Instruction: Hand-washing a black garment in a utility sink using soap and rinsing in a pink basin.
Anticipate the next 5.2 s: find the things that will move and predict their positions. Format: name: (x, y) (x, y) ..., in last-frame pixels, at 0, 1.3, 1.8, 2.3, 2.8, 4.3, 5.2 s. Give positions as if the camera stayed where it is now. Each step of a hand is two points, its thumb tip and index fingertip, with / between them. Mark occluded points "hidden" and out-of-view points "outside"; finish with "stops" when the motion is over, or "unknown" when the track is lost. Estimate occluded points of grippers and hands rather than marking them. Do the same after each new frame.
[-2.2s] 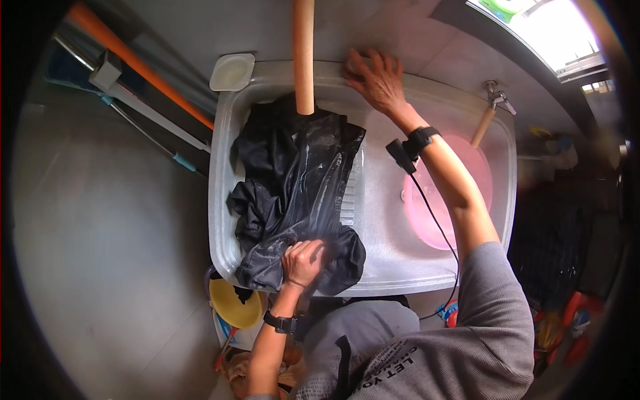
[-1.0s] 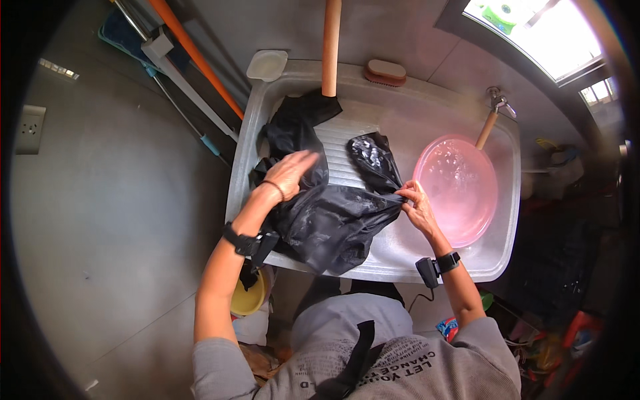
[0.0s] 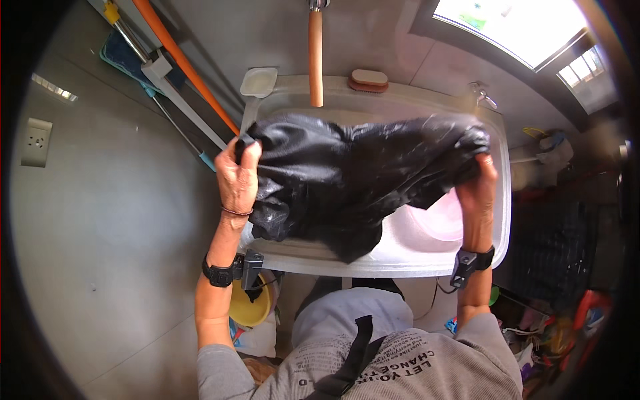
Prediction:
black garment: (345, 180) (324, 192) (328, 187) (328, 179) (328, 179) (317, 197) (322, 193)
oval scrub brush: (369, 80) (369, 80) (369, 80) (367, 81) (372, 85) (304, 188) (346, 185)
left hand: (255, 142)/(259, 149) (321, 241)/(288, 198) (270, 157)/(257, 147) (262, 108)/(259, 95) (256, 102)/(252, 84) (322, 252)/(326, 246) (323, 255)/(327, 250)
right hand: (479, 151)/(469, 132) (333, 195)/(331, 170) (368, 131)/(368, 117) (371, 92)/(370, 73) (373, 92)/(375, 75) (299, 195)/(294, 178) (345, 196)/(341, 182)

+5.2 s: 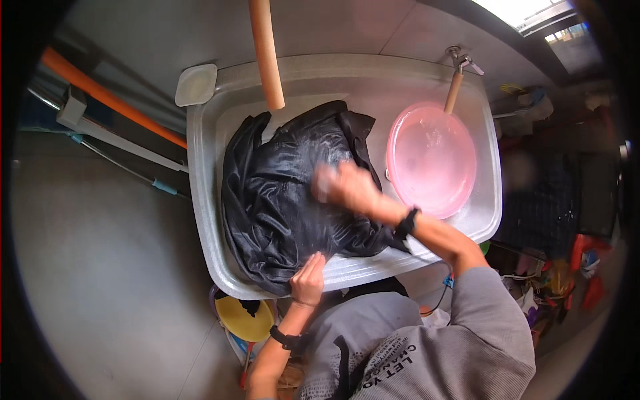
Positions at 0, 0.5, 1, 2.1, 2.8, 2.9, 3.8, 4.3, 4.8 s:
black garment: (300, 195) (303, 196) (300, 196) (295, 191) (302, 194) (300, 194) (305, 189) (309, 183) (299, 180)
oval scrub brush: (326, 182) (355, 142) (407, 170) (279, 207) (325, 143) (320, 136) (316, 55) stops
left hand: (318, 264)/(322, 258) (315, 263)/(320, 257) (316, 262)/(320, 256) (316, 263)/(322, 256) (320, 260)/(324, 255) (319, 261)/(323, 255) (315, 261)/(320, 256) (327, 229)/(307, 205) (332, 222)/(303, 180)
right hand: (329, 195)/(321, 181) (360, 133)/(358, 121) (410, 156)/(397, 158) (286, 221)/(272, 208) (322, 157)/(317, 140) (317, 142)/(316, 122) (394, 125)/(404, 110) (385, 175)/(365, 182) (294, 165)/(300, 129)

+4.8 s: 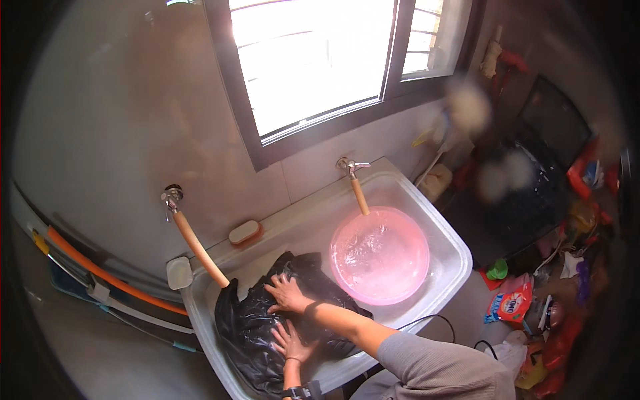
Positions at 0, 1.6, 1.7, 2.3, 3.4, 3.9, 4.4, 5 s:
black garment: (280, 322) (285, 331) (291, 326) (290, 323) (296, 344) (294, 331) (297, 349) (296, 350)
left hand: (321, 343)/(286, 321) (300, 367)/(277, 361) (303, 368)/(277, 361) (277, 327)/(237, 320) (291, 338)/(287, 337) (276, 301)/(267, 293) (301, 357)/(287, 335) (287, 343)/(287, 340)
right hand: (272, 313)/(266, 286) (288, 296)/(286, 276) (301, 290)/(300, 271) (377, 251)/(368, 261) (296, 343)/(302, 340) (280, 308)/(285, 304) (304, 365)/(305, 345) (294, 346)/(301, 346)

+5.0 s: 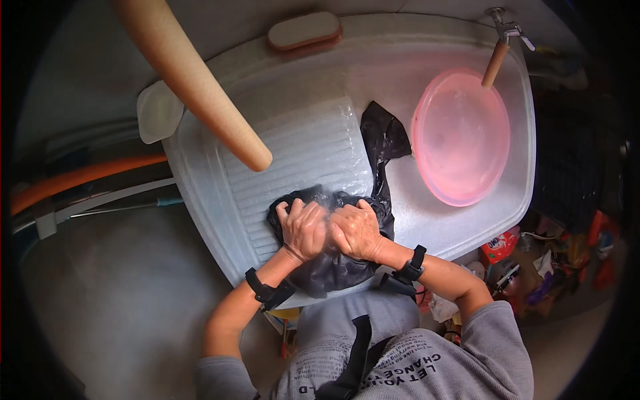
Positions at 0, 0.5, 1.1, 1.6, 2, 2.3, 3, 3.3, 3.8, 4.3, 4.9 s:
black garment: (332, 235) (330, 233) (330, 227) (328, 227) (422, 213) (451, 179) (392, 152) (396, 151) (484, 189) (407, 197) (271, 213)
left hand: (322, 223)/(320, 215) (318, 198)/(317, 197) (256, 188)/(240, 160) (317, 258)/(272, 223) (284, 229)/(258, 210) (352, 205)/(320, 180) (391, 201)/(380, 163) (388, 191)/(377, 157) (447, 210)/(415, 147) (347, 173)/(346, 149) (401, 373)/(359, 350)
right hand: (331, 228)/(338, 228) (328, 204)/(334, 204) (360, 202)/(369, 161) (332, 216)/(346, 186) (554, 351)/(562, 336) (534, 177)/(532, 174) (445, 143)/(440, 126) (456, 140)/(455, 131) (547, 182)/(551, 160) (479, 197)/(477, 137) (370, 206)/(378, 140)

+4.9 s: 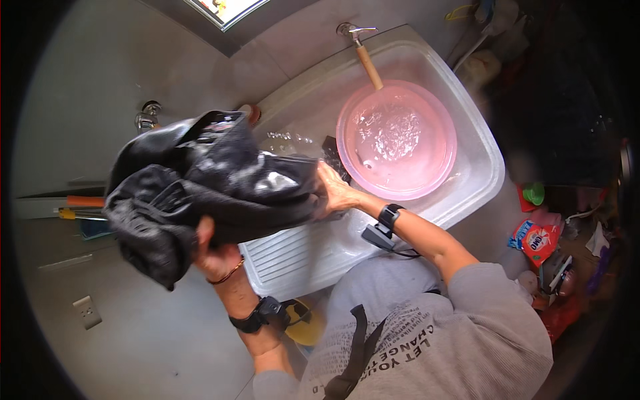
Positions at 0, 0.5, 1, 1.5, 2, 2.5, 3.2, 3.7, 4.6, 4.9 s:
black garment: (205, 190) (220, 233) (282, 211) (288, 214) (287, 211) (284, 237) (292, 238) (331, 207) (339, 206) (320, 204)
left hand: (205, 225)/(187, 197) (172, 281)/(174, 266) (254, 254)/(262, 252) (256, 231)/(221, 238) (322, 222)/(281, 200) (319, 217)/(284, 202) (320, 214)/(282, 197) (318, 222)/(278, 196) (343, 219)/(316, 191) (335, 212)/(313, 197)
right hand: (323, 217)/(310, 167) (265, 169)/(259, 156) (290, 240)/(271, 241) (414, 135)/(412, 141) (281, 156)/(287, 138) (295, 230)/(304, 221) (276, 194)/(287, 193) (420, 88)/(422, 93) (379, 170)/(389, 164) (358, 145)/(355, 146)

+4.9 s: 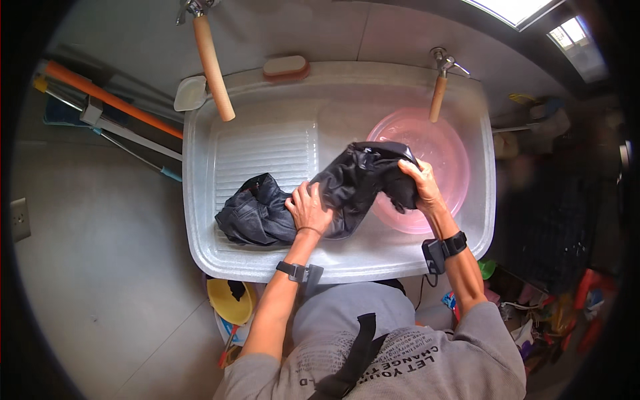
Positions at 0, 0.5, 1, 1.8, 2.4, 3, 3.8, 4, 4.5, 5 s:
black garment: (325, 195) (268, 188) (267, 194) (266, 210) (281, 197) (264, 214) (273, 206) (277, 206) (279, 207) (431, 202)
left hand: (328, 208)/(314, 182) (275, 196)/(268, 184) (265, 150)/(251, 135) (288, 190)/(283, 190) (280, 162)/(267, 147) (299, 206)/(294, 204) (299, 170)/(293, 172) (283, 176)/(267, 157) (267, 231)/(252, 199) (327, 195)/(310, 175)
right hand: (402, 164)/(394, 161) (275, 191)/(282, 183) (284, 161)/(283, 151) (291, 194)/(292, 190) (287, 168)/(297, 160) (300, 214)/(305, 206) (304, 179)/(303, 176) (302, 184)/(313, 170) (301, 208)/(316, 188) (519, 239)/(521, 219)

